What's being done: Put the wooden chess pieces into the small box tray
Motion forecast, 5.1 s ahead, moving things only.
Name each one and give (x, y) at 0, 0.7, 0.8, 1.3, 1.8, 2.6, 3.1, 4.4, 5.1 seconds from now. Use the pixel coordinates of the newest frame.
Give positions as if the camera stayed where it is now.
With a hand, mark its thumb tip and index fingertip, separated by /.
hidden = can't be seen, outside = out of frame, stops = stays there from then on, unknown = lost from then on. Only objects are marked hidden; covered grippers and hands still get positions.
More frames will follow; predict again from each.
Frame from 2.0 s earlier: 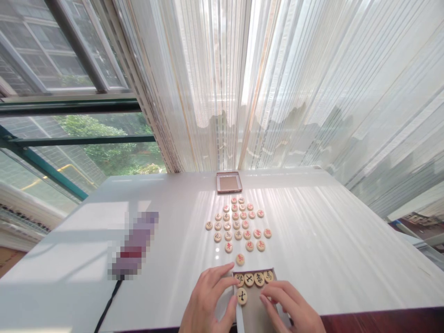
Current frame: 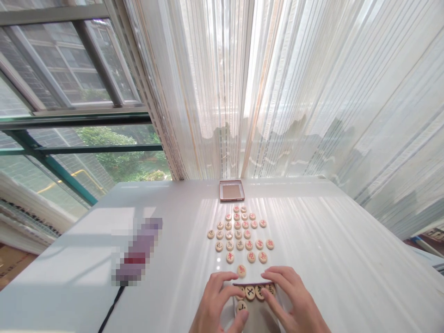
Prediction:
left hand: (245, 307)/(244, 298) (241, 315)/(241, 282) (239, 316)/(241, 282) (241, 309)/(241, 282) (239, 301)/(239, 285) (229, 287)/(230, 277) (208, 239)/(211, 240) (242, 204)/(245, 205) (244, 207)/(245, 210)
right hand: (266, 289)/(262, 277) (278, 288)/(275, 278) (276, 289)/(273, 278) (277, 290)/(273, 283) (275, 287)/(272, 283) (277, 287)/(273, 284) (276, 287)/(273, 282) (281, 283)/(278, 282) (284, 283)/(280, 284)

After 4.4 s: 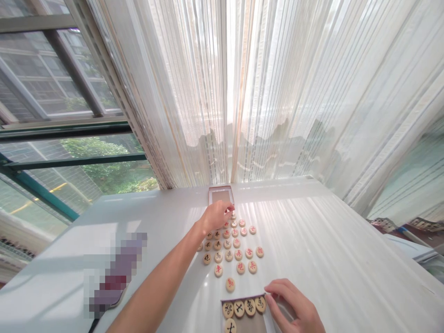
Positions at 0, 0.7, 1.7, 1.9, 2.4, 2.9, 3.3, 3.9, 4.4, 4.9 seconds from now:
round wooden chess piece with black character: (233, 216) (233, 216) (234, 212) (237, 208) (236, 270) (242, 292) (243, 305) (247, 326) (255, 324) (250, 332)
left hand: (231, 211)/(234, 211) (233, 214)/(235, 217) (237, 213)/(236, 211) (240, 212)/(240, 208) (237, 274)/(240, 266) (242, 292)/(242, 285) (228, 310)/(231, 300) outside/(230, 327) (222, 332)/(230, 326) outside/(230, 323)
right hand: (269, 294)/(266, 293) (272, 294)/(268, 296) (274, 292)/(271, 299) (274, 292)/(271, 300) (274, 292)/(271, 290) (252, 306)/(245, 295) (250, 315)/(243, 309) outside (260, 331)/(248, 318) outside

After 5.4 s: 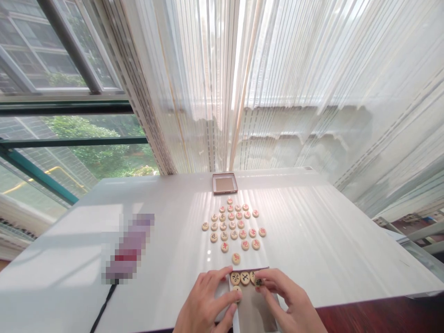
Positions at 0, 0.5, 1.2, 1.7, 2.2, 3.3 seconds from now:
round wooden chess piece with black character: (259, 282) (257, 281) (246, 302) (247, 294) (254, 294) (239, 312)
left hand: (228, 301)/(240, 296) (229, 301)/(238, 293) (248, 301)/(247, 298) (248, 301)/(248, 286) (227, 295)/(236, 288) (227, 300)/(237, 294)
right hand: (262, 285)/(254, 279) (260, 286)/(253, 277) (255, 310)/(245, 298) (255, 303)/(246, 289) (255, 295)/(249, 299) (252, 320)/(243, 317)

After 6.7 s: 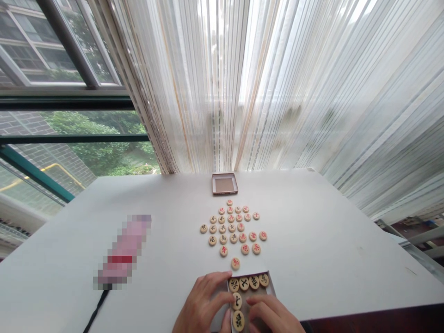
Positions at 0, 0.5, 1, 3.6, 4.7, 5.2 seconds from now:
left hand: (220, 307)/(233, 303) (220, 308)/(233, 302) (233, 306)/(238, 310) (202, 233)/(206, 223) (225, 245)/(226, 252) (205, 230)/(205, 232)

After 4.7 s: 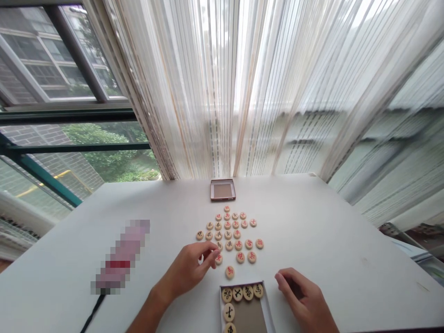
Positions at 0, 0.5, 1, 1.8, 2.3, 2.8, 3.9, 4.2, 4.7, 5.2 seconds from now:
left hand: (218, 253)/(220, 260) (199, 238)/(200, 239) (205, 235)/(207, 235) (207, 225)/(209, 225) (206, 231)/(209, 230) (209, 231)/(213, 230) (199, 238)/(204, 230) (197, 240)/(201, 231) (208, 243)/(214, 240) (218, 236)/(220, 239)
right hand: (278, 276)/(277, 287) (279, 274)/(278, 283) (276, 273)/(276, 283) (275, 273)/(275, 283) (273, 276)/(279, 290) (272, 275)/(277, 285) (276, 274)/(273, 275) stops

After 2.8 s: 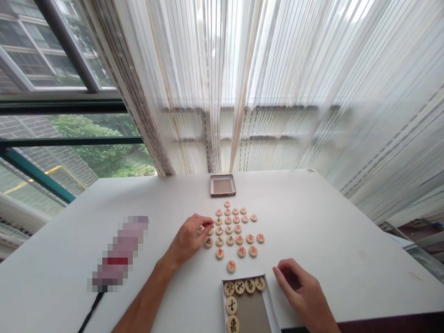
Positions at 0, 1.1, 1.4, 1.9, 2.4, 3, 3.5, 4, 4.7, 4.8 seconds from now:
round wooden chess piece with black character: (219, 241) (219, 241) (219, 241) (219, 241) (219, 241) (219, 240) (219, 239) (201, 243) (226, 266) (234, 267)
left hand: (210, 226)/(214, 224) (199, 232)/(204, 224) (198, 234)/(202, 225) (209, 237)/(215, 234) (219, 230)/(221, 233) (222, 238)/(221, 243) (218, 237)/(218, 241) (201, 247)/(198, 245) (225, 272)/(225, 267) (234, 273)/(234, 270)
right hand: (274, 267)/(278, 276) (277, 267)/(274, 268) (276, 266)/(274, 268) (276, 266)/(273, 268) (275, 265)/(272, 268) (275, 265)/(273, 268) (275, 266)/(273, 269) (240, 266)/(229, 255) (236, 264)/(232, 262) (236, 268)/(233, 263)

